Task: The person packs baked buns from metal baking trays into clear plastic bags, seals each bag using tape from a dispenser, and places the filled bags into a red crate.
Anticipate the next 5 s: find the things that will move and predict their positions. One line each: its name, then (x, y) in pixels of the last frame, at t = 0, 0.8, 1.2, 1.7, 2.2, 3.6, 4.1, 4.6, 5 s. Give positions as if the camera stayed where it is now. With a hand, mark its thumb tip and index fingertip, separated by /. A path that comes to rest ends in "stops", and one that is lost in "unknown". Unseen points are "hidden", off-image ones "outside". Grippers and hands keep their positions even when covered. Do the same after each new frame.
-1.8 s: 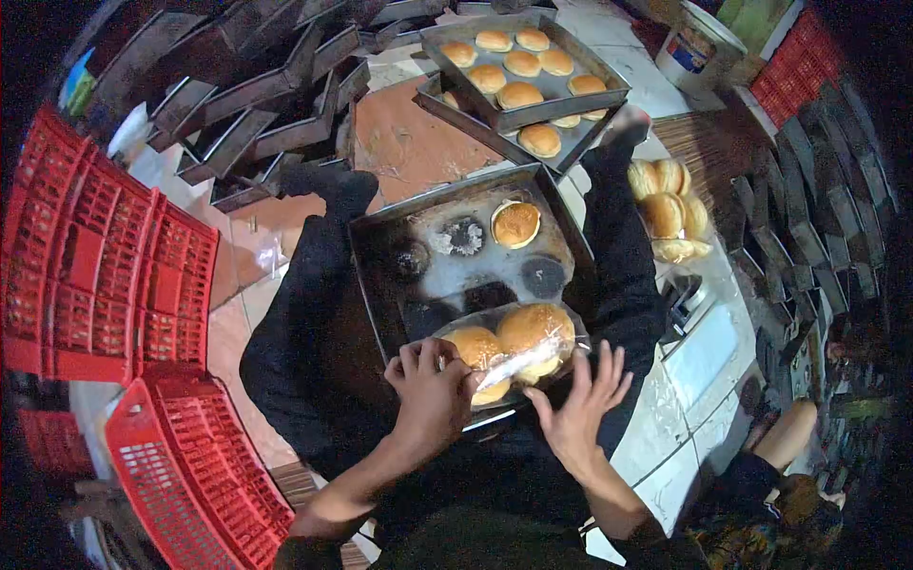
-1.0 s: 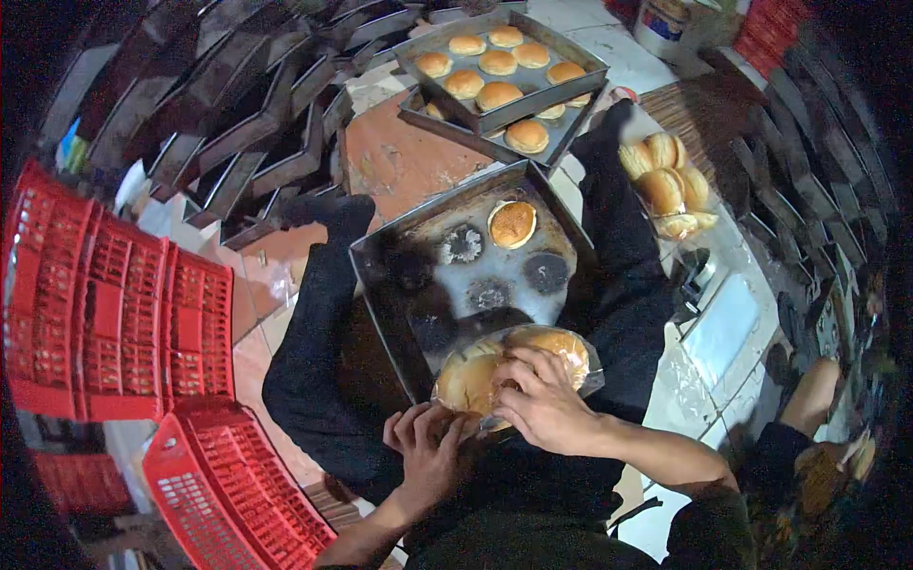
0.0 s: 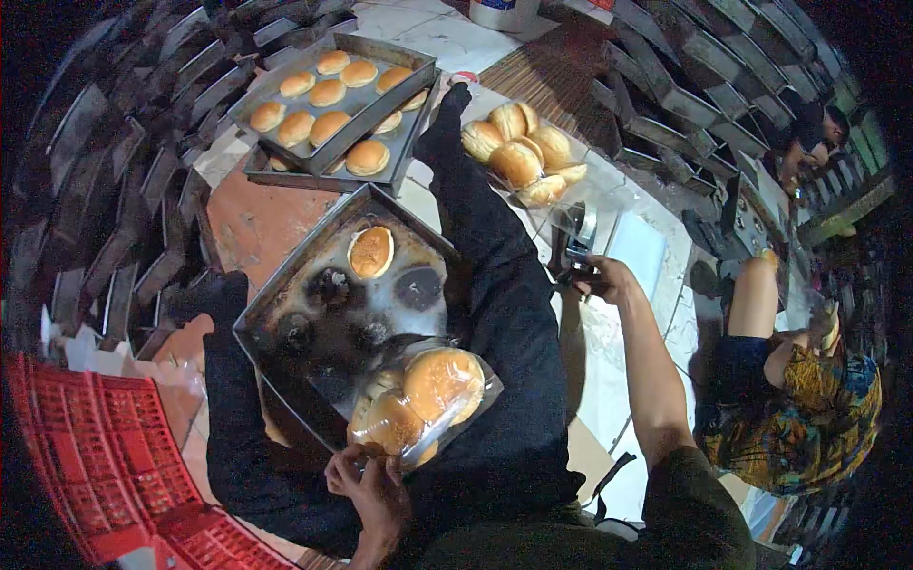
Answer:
clear plastic bag of buns: (419, 405) (394, 406) (400, 401) (399, 398) (410, 388) hidden outside outside outside
left hand: (389, 458)/(382, 452) (381, 452)/(370, 446) (376, 449)/(368, 446) (385, 453)/(377, 446) (379, 451)/(370, 446) outside outside/(203, 560) outside outside
right hand: (590, 250)/(583, 253) (570, 298)/(562, 294) (406, 454)/(409, 448) (377, 418)/(391, 379) (452, 398)/(434, 393) (335, 481)/(320, 410) (367, 443)/(366, 405) (391, 412)/(390, 383) (465, 364)/(465, 371)

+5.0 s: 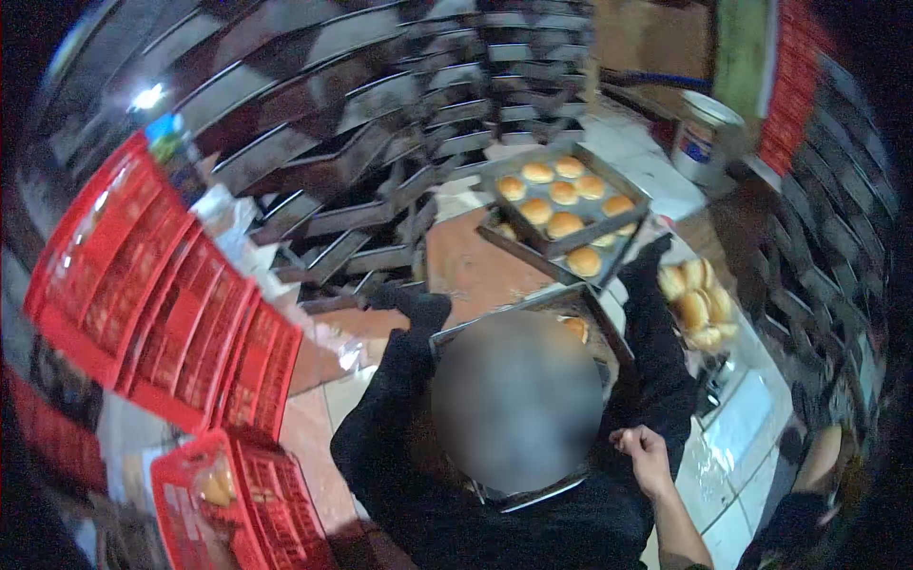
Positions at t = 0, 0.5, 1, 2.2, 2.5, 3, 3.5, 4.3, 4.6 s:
clear plastic bag of buns: (698, 302) (698, 302) (698, 302) (586, 426) (564, 439) (560, 413) (561, 414) (565, 418) (568, 420)
left hand: (187, 497)/(209, 493) (366, 418)/(344, 402) (402, 421)/(364, 409) (555, 353)/(559, 349) (485, 401)/(497, 408) (452, 398)/(466, 398) (460, 377)/(476, 376) (469, 397)/(472, 379) (495, 421)/(497, 404)
right hand: (627, 430)/(622, 436) (671, 436)/(691, 416) (756, 368)/(761, 345) (690, 381)/(709, 344) (683, 409)/(686, 384) (682, 347)/(690, 338) (672, 358)/(685, 345) (646, 379)/(656, 367) (646, 376)/(657, 366)

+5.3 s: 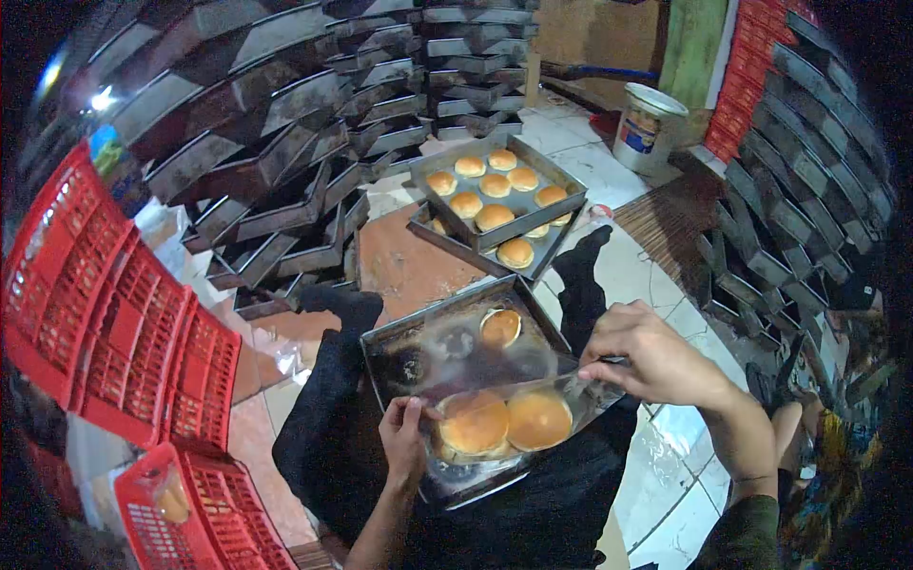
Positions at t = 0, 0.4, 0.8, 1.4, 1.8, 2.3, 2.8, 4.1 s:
clear plastic bag of buns: (502, 419) (516, 418) (543, 417) (535, 412) (528, 414) (537, 416) (538, 418) (555, 434)
left hand: (415, 396)/(420, 398) (509, 447)/(468, 393) (534, 408)/(532, 385) (521, 388)/(522, 386) (519, 401)/(525, 384) (535, 353)/(527, 312) (533, 380)/(557, 350) (501, 407)/(505, 381)
right hand: (589, 373)/(595, 363) (587, 382)/(595, 367) (580, 374)/(590, 360) (580, 387)/(574, 362) (572, 360)/(555, 375) (559, 356)/(545, 374) (552, 359)/(546, 362) (534, 420)/(529, 412)

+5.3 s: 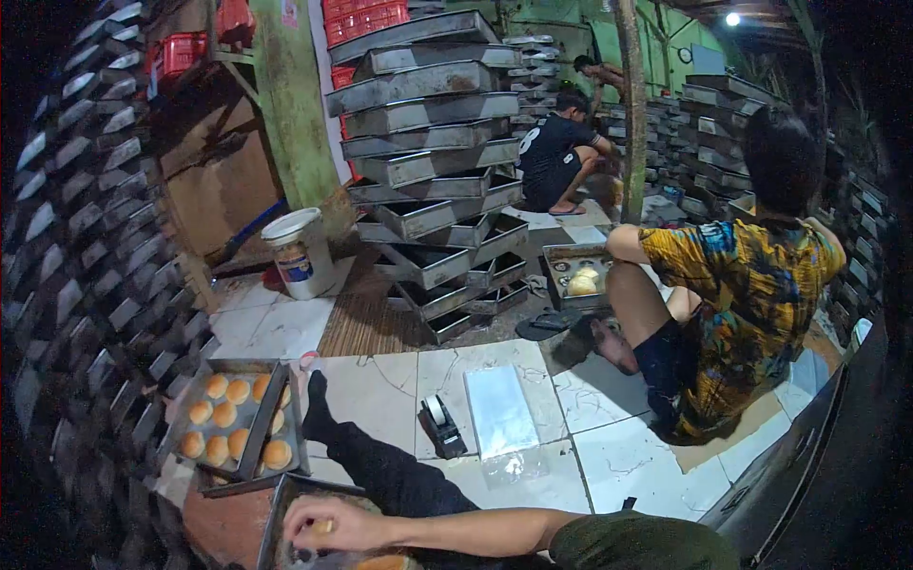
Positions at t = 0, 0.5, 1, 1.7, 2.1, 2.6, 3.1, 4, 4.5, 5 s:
clear plastic bag of buns: hidden hidden hidden outside outside outside (372, 569) outside outside outside

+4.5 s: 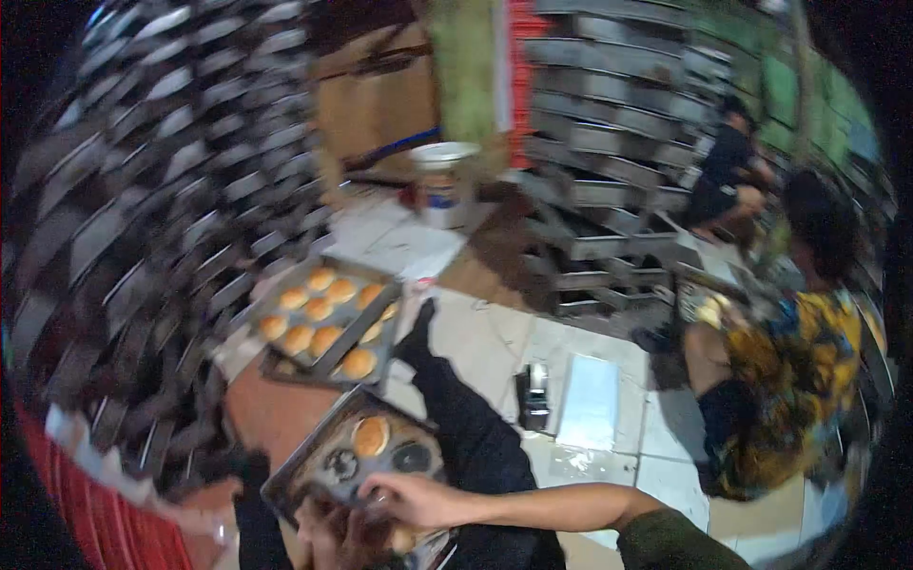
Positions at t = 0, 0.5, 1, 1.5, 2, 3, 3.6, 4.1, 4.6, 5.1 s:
clear plastic bag of buns: (392, 539) (360, 557) (387, 561) (389, 566) (378, 566) outside (386, 567) (396, 569) (391, 546) (416, 543)
left hand: (347, 509)/(323, 491) (361, 508)/(359, 510) (377, 536)/(372, 522) (372, 526)/(369, 523) (380, 514)/(378, 518) (381, 523)/(376, 518) (388, 533)/(374, 525) (392, 536)/(383, 525) (381, 535)/(376, 520) (379, 537)/(369, 526)
right hand: (380, 502)/(366, 490) (388, 526)/(365, 515) (379, 534)/(376, 527) (383, 518)/(397, 519) (388, 539)/(374, 528) (393, 541)/(375, 530) (388, 530)/(386, 521) (395, 538)/(387, 529) (410, 537)/(403, 526) (412, 530)/(407, 512)

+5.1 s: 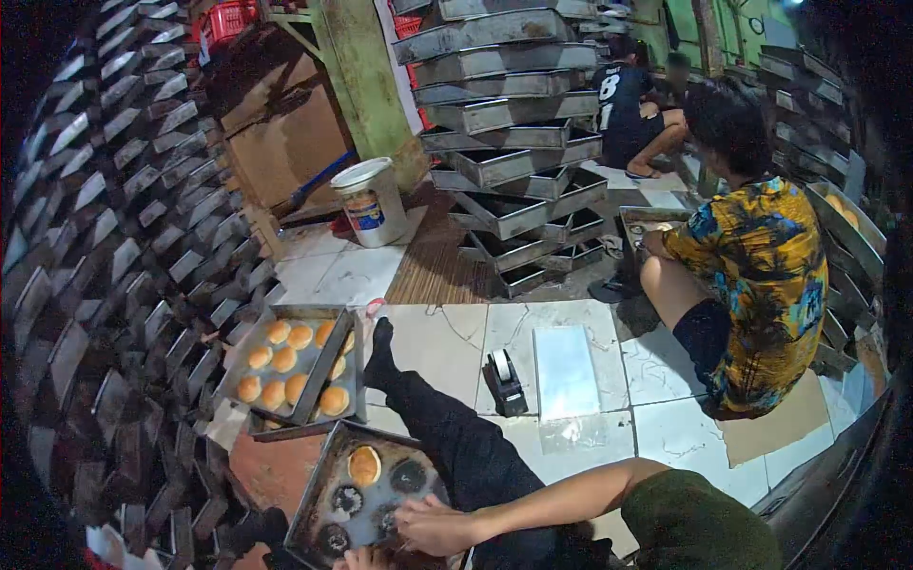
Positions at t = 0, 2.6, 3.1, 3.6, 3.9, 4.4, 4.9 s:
clear plastic bag of buns: (425, 556) (433, 537) (425, 542) (417, 555) (390, 559) (415, 566) (420, 557)
left hand: (390, 559)/(378, 550) outside outside (399, 561)/(388, 551) (367, 554)/(353, 540) outside outside
right hand: (415, 545)/(406, 529) (435, 528)/(430, 538) (419, 559)/(400, 550) (411, 554)/(405, 547) (380, 532)/(369, 529) outside (445, 530)/(438, 518)

